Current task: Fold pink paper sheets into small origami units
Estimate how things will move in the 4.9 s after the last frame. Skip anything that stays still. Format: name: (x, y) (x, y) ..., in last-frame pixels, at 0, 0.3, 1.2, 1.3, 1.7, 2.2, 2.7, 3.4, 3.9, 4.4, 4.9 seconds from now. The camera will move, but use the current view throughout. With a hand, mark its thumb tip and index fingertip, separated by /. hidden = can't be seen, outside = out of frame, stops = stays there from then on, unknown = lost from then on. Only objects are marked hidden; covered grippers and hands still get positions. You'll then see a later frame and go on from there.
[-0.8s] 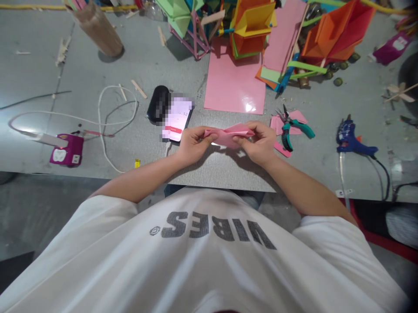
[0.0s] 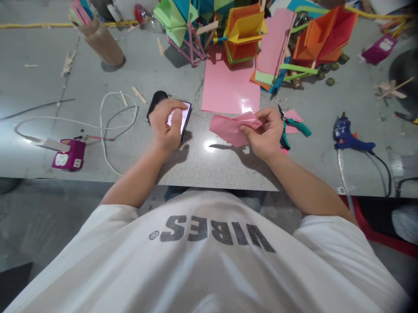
folded pink paper: (234, 128) (239, 125) (239, 126) (238, 126) (230, 135) (233, 133) (228, 139) (231, 135) stops
left hand: (183, 107)/(188, 113) (189, 119)/(182, 100) unknown
right hand: (234, 124)/(251, 121) (237, 120)/(255, 116) (239, 120)/(255, 118) (238, 122)/(255, 119) (230, 134)/(247, 125) (231, 128)/(248, 122) (229, 137)/(246, 127) (233, 132)/(248, 124) stops

